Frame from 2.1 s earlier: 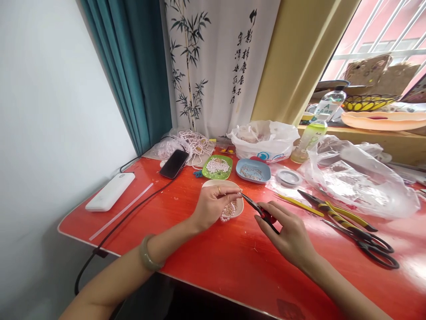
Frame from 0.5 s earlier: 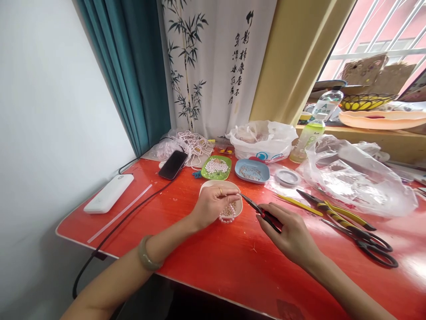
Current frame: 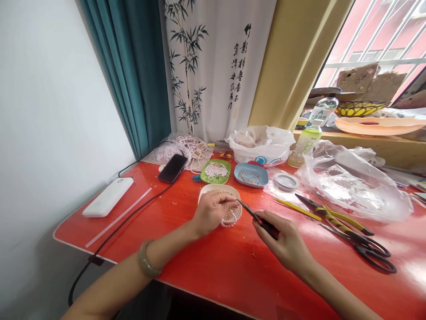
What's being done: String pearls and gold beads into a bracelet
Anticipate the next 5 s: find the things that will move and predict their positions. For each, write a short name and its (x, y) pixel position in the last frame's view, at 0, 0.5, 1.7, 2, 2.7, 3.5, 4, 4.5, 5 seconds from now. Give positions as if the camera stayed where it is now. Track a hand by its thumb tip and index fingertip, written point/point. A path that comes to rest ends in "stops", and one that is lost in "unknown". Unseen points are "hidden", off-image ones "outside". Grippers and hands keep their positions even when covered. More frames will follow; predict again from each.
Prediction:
dark-handled pliers: (260, 221) (257, 221) (257, 217) (270, 229) stops
pearl and gold bead bracelet: (228, 217) (228, 217) (237, 224) (262, 238) (273, 213) (287, 183) (278, 205) (252, 189) (246, 209)
small clear plastic pouch: hidden hidden hidden hidden hidden (275, 183) (237, 218) (239, 222) (243, 215)
left hand: (237, 202)/(239, 204) (237, 202)/(238, 206) (246, 209)/(249, 206) (243, 209)/(249, 197) (256, 237)/(263, 238) (247, 212)/(240, 188) (245, 209)/(244, 213) (247, 216)/(247, 222) (247, 217)/(250, 218)
right hand: (256, 222)/(253, 226) (255, 222)/(253, 226) (252, 221)/(250, 209) (247, 218)/(242, 216) unknown

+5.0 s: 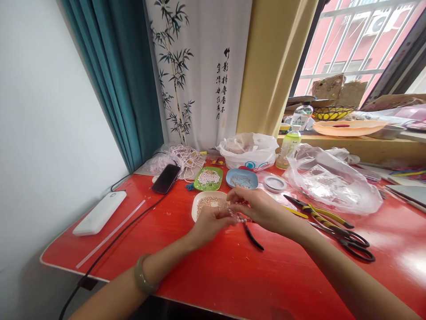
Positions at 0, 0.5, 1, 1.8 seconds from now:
pearl and gold bead bracelet: (235, 213) (238, 208) (240, 213) (231, 223)
small clear plastic pouch: (233, 219) (237, 211) (239, 214) (231, 224)
left hand: (237, 220)/(240, 222) (234, 212)/(235, 202) (228, 204)/(232, 199) (233, 212)/(236, 222)
right hand: (234, 205)/(228, 207) (244, 190)/(237, 184) (248, 190)/(245, 195) (237, 208)/(232, 211)

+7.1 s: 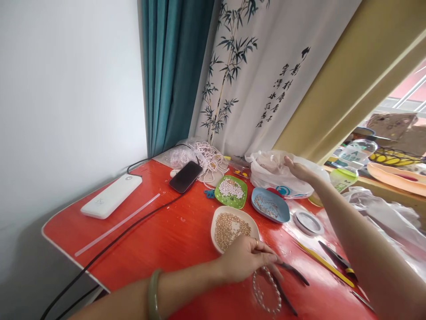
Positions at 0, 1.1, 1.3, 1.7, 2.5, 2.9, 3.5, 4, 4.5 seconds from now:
pearl and gold bead bracelet: (266, 290) outside outside outside (244, 311) stops
small clear plastic pouch: (266, 288) outside outside outside (243, 318) (242, 312) stops
left hand: (282, 257)/(287, 267) outside outside outside outside outside (224, 317)/outside (222, 318)/outside (208, 314)/(210, 319)
right hand: (283, 164)/(283, 162) outside unknown

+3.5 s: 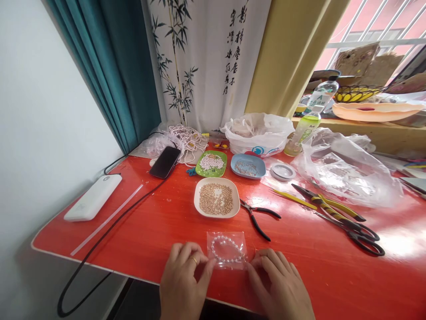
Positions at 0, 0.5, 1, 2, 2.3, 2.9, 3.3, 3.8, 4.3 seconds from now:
pearl and gold bead bracelet: (227, 249) (227, 249) (227, 251) (268, 241) (358, 159) hidden hidden hidden hidden
small clear plastic pouch: (226, 251) (226, 250) (226, 252) (268, 241) (358, 158) hidden hidden hidden hidden
left hand: (211, 258)/(206, 267) (210, 259)/(205, 267) (199, 260)/(200, 263) unknown
right hand: (250, 263)/(253, 271) (249, 261)/(254, 272) (250, 261)/(258, 271) (284, 233)/(271, 219) (372, 167)/(372, 166) (334, 226)/(326, 222) (317, 232)/(322, 244) (328, 215)/(330, 221) unknown

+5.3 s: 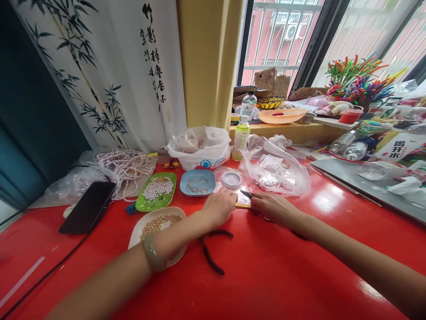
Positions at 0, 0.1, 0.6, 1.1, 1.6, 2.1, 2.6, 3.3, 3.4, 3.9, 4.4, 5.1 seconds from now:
left hand: (233, 205)/(234, 205) (234, 201)/(235, 202) (233, 193)/(233, 195) (236, 197)/(234, 196) (236, 187)/(234, 189) (235, 181)/(235, 183) (232, 200)/(232, 198) (230, 197)/(229, 200) (227, 195)/(228, 198) (212, 209)/(216, 211) (207, 208)/(212, 209) (205, 200)/(208, 202)
right hand: (259, 209)/(255, 213) (258, 209)/(255, 211) (258, 211)/(257, 217) (255, 205)/(257, 210) (255, 203)/(253, 207) (251, 203)/(251, 207) (253, 204)/(252, 206) (255, 184)/(255, 189) (251, 172)/(252, 176) (205, 137)/(206, 138) (209, 140)/(205, 142) (210, 140)/(206, 144)

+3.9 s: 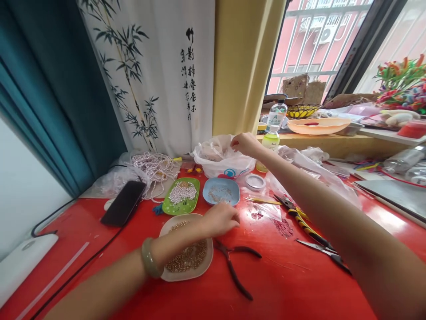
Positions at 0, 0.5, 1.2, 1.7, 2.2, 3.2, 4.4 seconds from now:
round spool of beading wire: (255, 182) (255, 182) (255, 182) (255, 182) (255, 182) (254, 182) (249, 231)
left hand: (237, 224)/(240, 226) (233, 222)/(237, 224) (231, 214)/(233, 216) (219, 205)/(222, 205) (210, 215)/(213, 217) (179, 203)/(182, 201) (254, 218)/(253, 191)

